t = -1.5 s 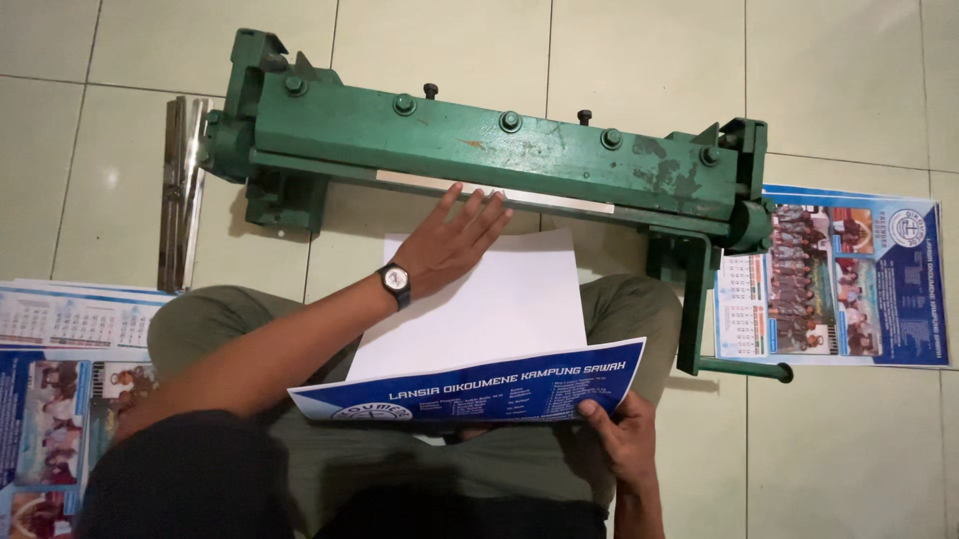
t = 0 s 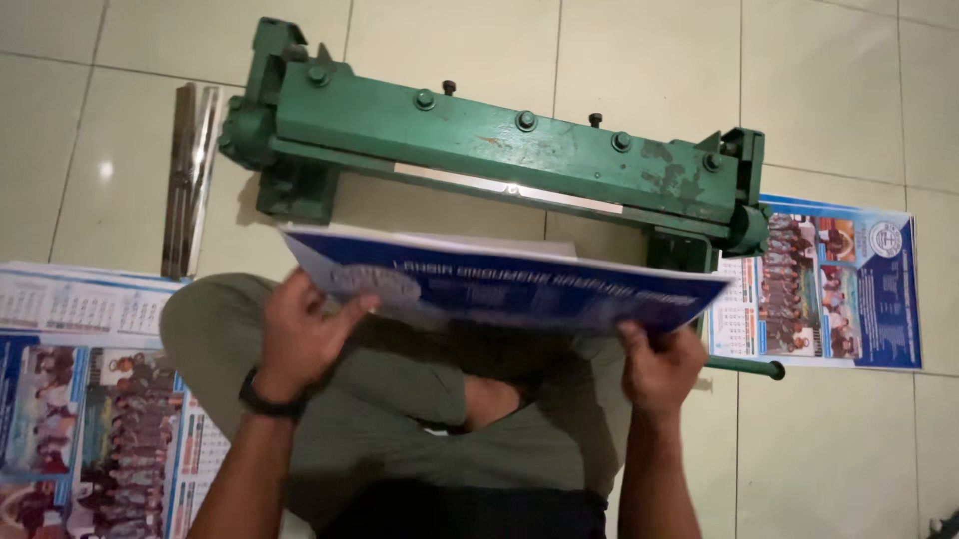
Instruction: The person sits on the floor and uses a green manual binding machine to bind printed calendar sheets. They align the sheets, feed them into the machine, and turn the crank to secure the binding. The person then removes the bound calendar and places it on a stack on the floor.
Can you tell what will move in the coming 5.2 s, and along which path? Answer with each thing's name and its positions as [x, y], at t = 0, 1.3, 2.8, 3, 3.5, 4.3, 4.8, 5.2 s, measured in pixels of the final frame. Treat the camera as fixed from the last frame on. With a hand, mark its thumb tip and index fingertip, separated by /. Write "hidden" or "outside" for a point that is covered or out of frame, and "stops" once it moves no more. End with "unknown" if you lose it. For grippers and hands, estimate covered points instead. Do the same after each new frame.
blue printed calendar sheets: [502, 292] [486, 188] [507, 280] [501, 270] [500, 254] stops
left hand: [376, 306]/[354, 280] [344, 226]/[322, 205] [407, 310]/[396, 314] [413, 292]/[409, 293] [416, 278]/[409, 282] [418, 277]/[409, 281] [420, 268]/[415, 268] [424, 260]/[421, 263]
right hand: [629, 323]/[639, 335] [607, 242]/[611, 243] [577, 325]/[583, 333] [575, 308]/[583, 321] [583, 292]/[587, 299] [581, 288]/[585, 294] [574, 283]/[580, 291] [576, 281]/[583, 288]

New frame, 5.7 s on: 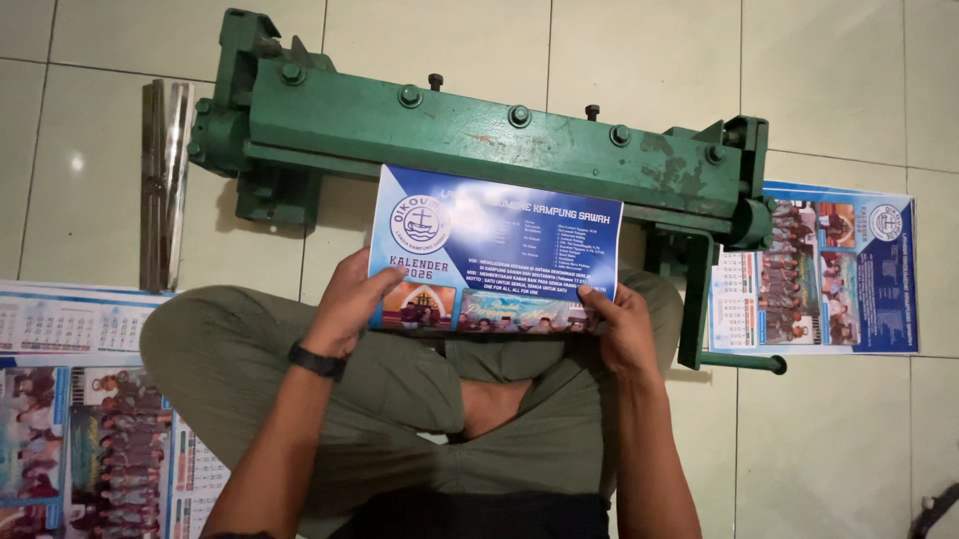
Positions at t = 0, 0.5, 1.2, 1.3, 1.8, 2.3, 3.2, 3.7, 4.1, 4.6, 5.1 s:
left hand: [414, 272]/[411, 271] [410, 223]/[415, 243] [400, 228]/[367, 194] [397, 228]/[370, 189] [398, 226]/[379, 174] [401, 225]/[384, 172] [403, 224]/[386, 172] [402, 226]/[386, 174] [402, 224]/[383, 170] [399, 225]/[399, 177] [469, 229]/[459, 194]
right hand: [574, 289]/[581, 293] [575, 290]/[581, 292] [602, 251]/[610, 244] [601, 251]/[610, 244] [600, 250]/[611, 242] [603, 252]/[614, 244] [596, 251]/[615, 214] stops

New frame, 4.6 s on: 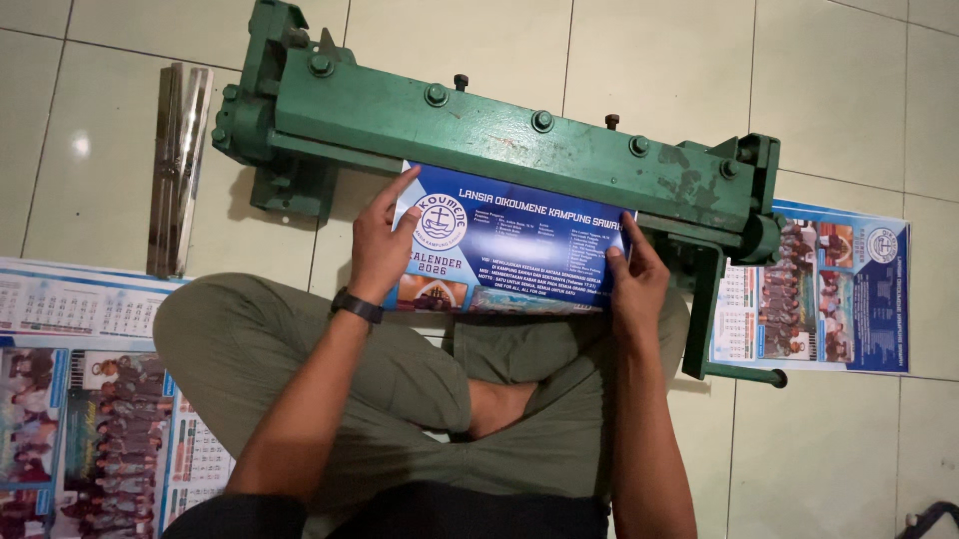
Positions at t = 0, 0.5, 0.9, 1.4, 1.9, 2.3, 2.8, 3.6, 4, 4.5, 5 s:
blue printed calendar sheets: [509, 246] [510, 246] [508, 246] [511, 247] [509, 244] [508, 241] [506, 227] [512, 193] [512, 193] [512, 193] [517, 212]
green crank handle of the binding machine: [709, 365] [709, 365] [709, 365] [709, 365] [703, 364] [718, 374] [828, 333] [817, 74] [803, 82] [818, 82] [927, 188]
left hand: [418, 221]/[421, 173] [486, 228]/[478, 193] [537, 250]/[529, 208] [555, 260]/[535, 207] [556, 253]/[529, 207] [560, 241]/[528, 203] [526, 202]/[517, 209] [393, 103]/[387, 76] [384, 112]/[381, 93] [392, 107]/[389, 88] [418, 221]/[385, 197]
right hand: [610, 260]/[629, 224] [608, 257]/[627, 220] [606, 255]/[630, 217] [726, 313]/[802, 350] [767, 363]/[742, 349] [790, 369]/[756, 397] [912, 323]/[888, 365] [872, 77]/[842, 90] [856, 72]/[824, 87] [878, 68]/[822, 77] outside

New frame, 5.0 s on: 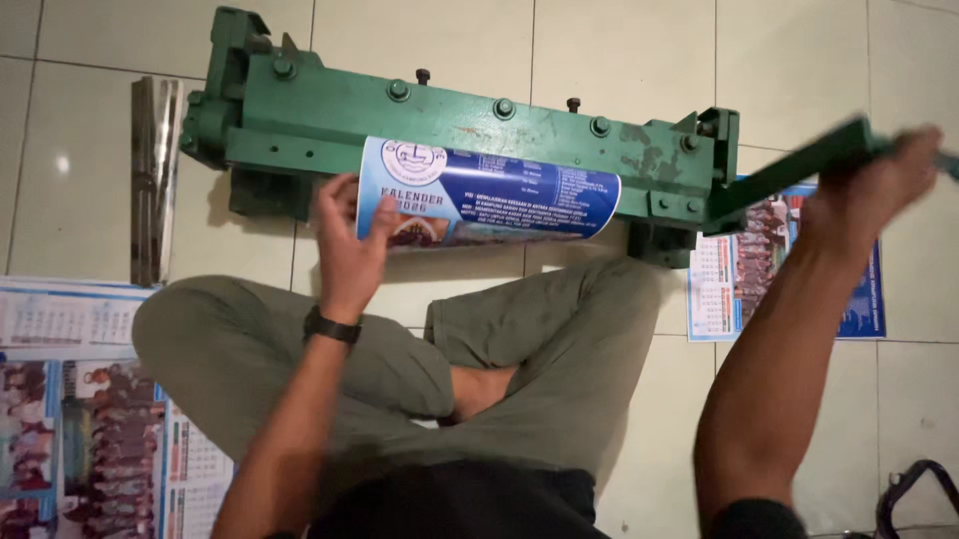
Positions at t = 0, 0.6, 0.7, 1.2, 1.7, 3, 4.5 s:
blue printed calendar sheets: [487, 195] [483, 220] [485, 224] [485, 251] [493, 280] [480, 226] [479, 224]
green crank handle of the binding machine: [857, 142] [689, 348] [695, 343] stops
left hand: [386, 207]/[355, 187] [384, 231]/[372, 219] [383, 233]/[373, 224] [400, 236]/[404, 227] [397, 276]/[407, 249] [391, 208]/[390, 212] [500, 234]/[476, 189]
right hand: [925, 135]/[909, 170] [715, 328]/[713, 334] [720, 330]/[732, 345] [613, 241]/[625, 219] [625, 256]/[643, 197] [577, 241]/[581, 232] [601, 225]/[610, 223]

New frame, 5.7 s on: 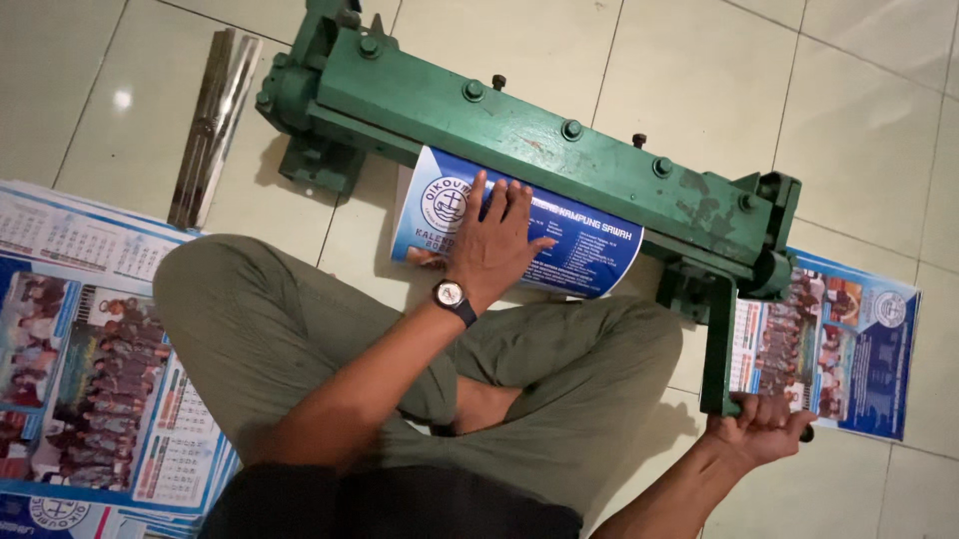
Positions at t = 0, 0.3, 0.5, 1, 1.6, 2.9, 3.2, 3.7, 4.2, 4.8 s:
green crank handle of the binding machine: [725, 401] [738, 408] [743, 410] [763, 406] [779, 410] [785, 409] [739, 403] [705, 394] [722, 401] [786, 410]
right hand: [820, 425]/[781, 439] [838, 428]/[794, 447] [844, 427]/[802, 446] [866, 428]/[822, 448] [881, 423]/[843, 446] [887, 424]/[848, 444] [826, 416]/[788, 437] [784, 396]/[753, 419] [806, 408]/[777, 432] [875, 410]/[852, 439]

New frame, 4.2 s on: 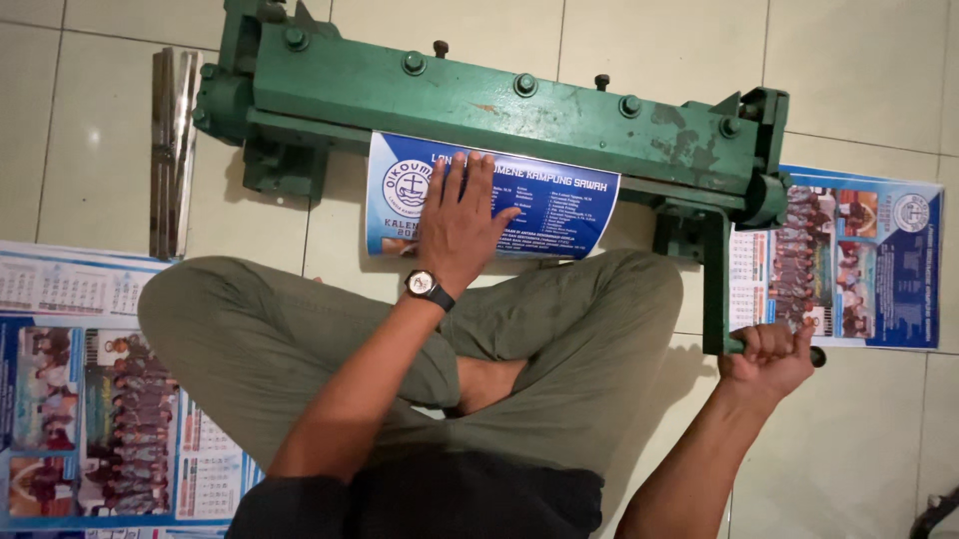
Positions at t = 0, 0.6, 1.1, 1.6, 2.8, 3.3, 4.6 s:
green crank handle of the binding machine: [725, 341] [795, 341] [803, 335] [710, 341] [706, 336] [706, 336] [735, 346]
left hand: [521, 218]/[491, 164] [527, 210]/[488, 160] [528, 213]/[489, 160] [518, 216]/[491, 169] [499, 220]/[485, 170] [519, 224]/[486, 169] [539, 230]/[510, 172]
right hand: [818, 334]/[791, 363] [891, 325]/[870, 359] [900, 321]/[886, 360] [794, 330]/[777, 351] [785, 323]/[766, 343] [786, 325]/[767, 341] [828, 336]/[803, 367]

